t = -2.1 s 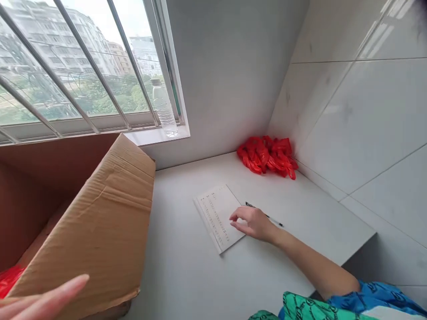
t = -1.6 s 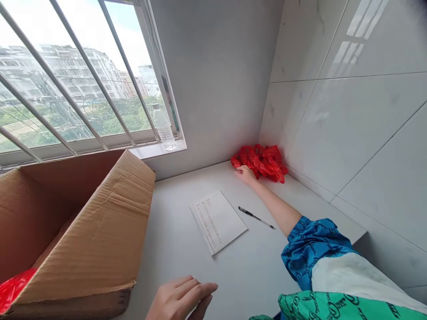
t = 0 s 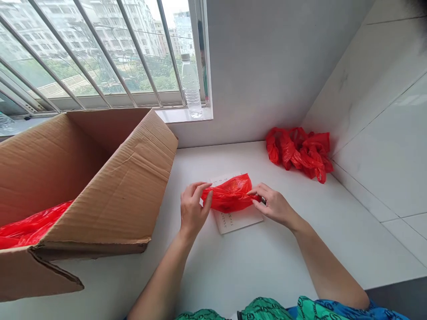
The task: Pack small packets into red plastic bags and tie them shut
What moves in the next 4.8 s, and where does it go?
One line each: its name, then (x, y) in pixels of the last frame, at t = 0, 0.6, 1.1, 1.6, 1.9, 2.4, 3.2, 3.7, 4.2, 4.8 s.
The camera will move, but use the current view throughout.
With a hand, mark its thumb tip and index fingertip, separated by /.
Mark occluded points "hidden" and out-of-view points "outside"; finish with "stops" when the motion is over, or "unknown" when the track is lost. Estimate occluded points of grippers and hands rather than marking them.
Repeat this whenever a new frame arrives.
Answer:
red plastic bag of packets: (228, 194) (231, 194) (239, 203) (243, 200) (238, 194) (237, 188) (233, 196) stops
small red packet: hidden hidden hidden hidden (237, 192) (226, 197) (232, 196) (235, 193) (232, 190) (227, 186)
left hand: (210, 193)/(212, 187) (203, 189)/(204, 191) (217, 210)/(224, 209) (215, 213)/(223, 211) (228, 205)/(224, 204) (222, 201)/(215, 204) (218, 204)/(219, 191) (214, 205)/(223, 206) (221, 192)/(224, 195) (224, 189)/(218, 198)
right hand: (256, 200)/(250, 198) (258, 188)/(261, 195) (269, 212)/(268, 212) (252, 204)/(247, 193) (246, 187)/(240, 182) (234, 195)/(230, 197) (240, 187)/(230, 188) (240, 198)/(236, 198) unknown

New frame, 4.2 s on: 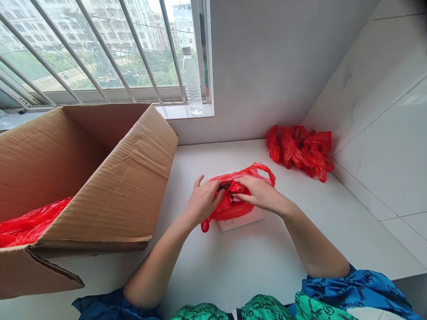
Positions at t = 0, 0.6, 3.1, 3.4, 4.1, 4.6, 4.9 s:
small red packet: (234, 188) (229, 184) (221, 194) (221, 194) (225, 190) stops
left hand: (222, 190)/(225, 193) (225, 187)/(220, 196) (218, 204)/(216, 192) (219, 205)/(216, 191) (222, 189)/(222, 185) (220, 184)/(216, 188) (224, 186)/(221, 191)

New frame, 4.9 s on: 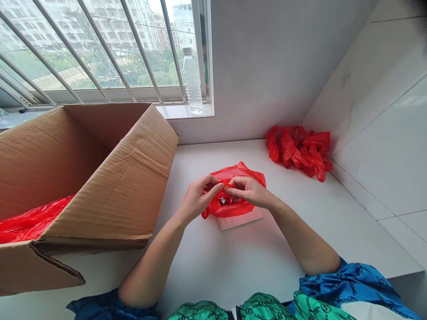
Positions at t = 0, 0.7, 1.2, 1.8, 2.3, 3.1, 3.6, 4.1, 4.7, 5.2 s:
red plastic bag of packets: (234, 191) (234, 191) (231, 190) (227, 182) (229, 191) (225, 200) (223, 192) (231, 197) (227, 197) (227, 195)
small red packet: (225, 187) (224, 186) (240, 184) hidden hidden hidden hidden hidden hidden hidden
left hand: (223, 185)/(220, 190) (220, 180)/(220, 191) (213, 210)/(208, 212) (177, 144)/(171, 137) (228, 170)/(224, 150) (223, 160)/(236, 165) (201, 154)/(202, 150) (220, 186)/(217, 175) (224, 193)/(224, 178) (225, 193)/(223, 178)
right hand: (227, 190)/(233, 196) (228, 187)/(227, 192) (253, 173)/(255, 165) (287, 132)/(281, 129) (227, 163)/(216, 162) (235, 169)/(236, 171) (252, 203)/(264, 211) (247, 200)/(247, 173) (226, 195)/(226, 176) (226, 195)/(226, 178)

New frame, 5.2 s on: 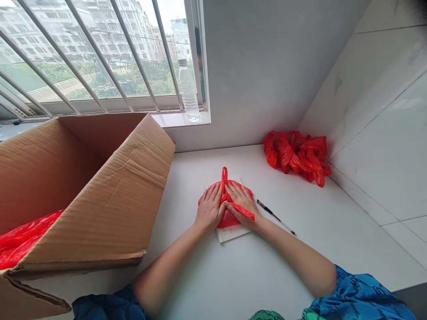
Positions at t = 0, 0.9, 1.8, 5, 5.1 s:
red plastic bag of packets: (226, 204) (226, 205) (226, 206) (76, 194) (76, 194)
right hand: (226, 204)/(225, 186) (225, 205)/(225, 187) (227, 204)/(229, 185) (263, 174)/(261, 169) (262, 164)/(262, 158)

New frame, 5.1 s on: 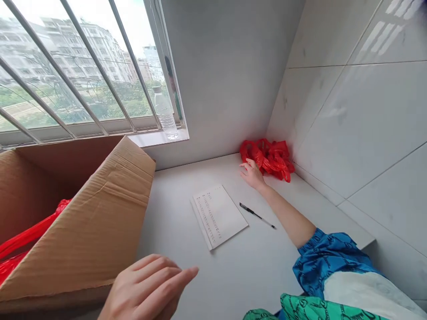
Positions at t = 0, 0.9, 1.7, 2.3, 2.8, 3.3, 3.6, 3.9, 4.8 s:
red plastic bag of packets: (249, 153) (214, 208) (211, 207) (208, 207) stops
left hand: (181, 282)/(196, 266) (191, 207)/(190, 196) (202, 206)/(204, 194) (213, 218)/(200, 192) unknown
right hand: (241, 172)/(240, 167) (228, 199)/(226, 202) (217, 204)/(211, 195) (210, 212)/(210, 195) (211, 213)/(210, 196) unknown

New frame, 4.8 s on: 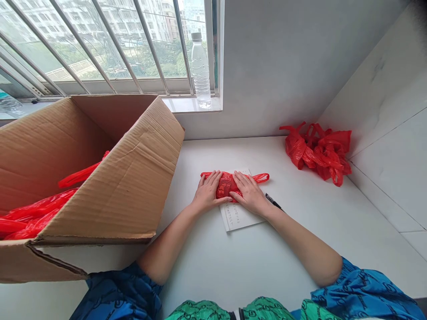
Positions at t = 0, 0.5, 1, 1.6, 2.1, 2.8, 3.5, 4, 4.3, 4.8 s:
red plastic bag of packets: (227, 185) (227, 185) (235, 185) (232, 184) (227, 195) (229, 202) (229, 194) stops
left hand: (232, 198)/(225, 172) (232, 198)/(225, 172) (226, 187)/(221, 169) (225, 181)/(228, 170) (224, 183)/(228, 181) (227, 202)/(229, 189) (217, 187)/(217, 180) stops
right hand: (231, 192)/(232, 175) (231, 193)/(232, 175) (239, 177)/(237, 167) (253, 168)/(251, 161) (248, 182)/(247, 166) (235, 201)/(236, 202) (246, 192)/(247, 193) (244, 198)/(239, 187) stops

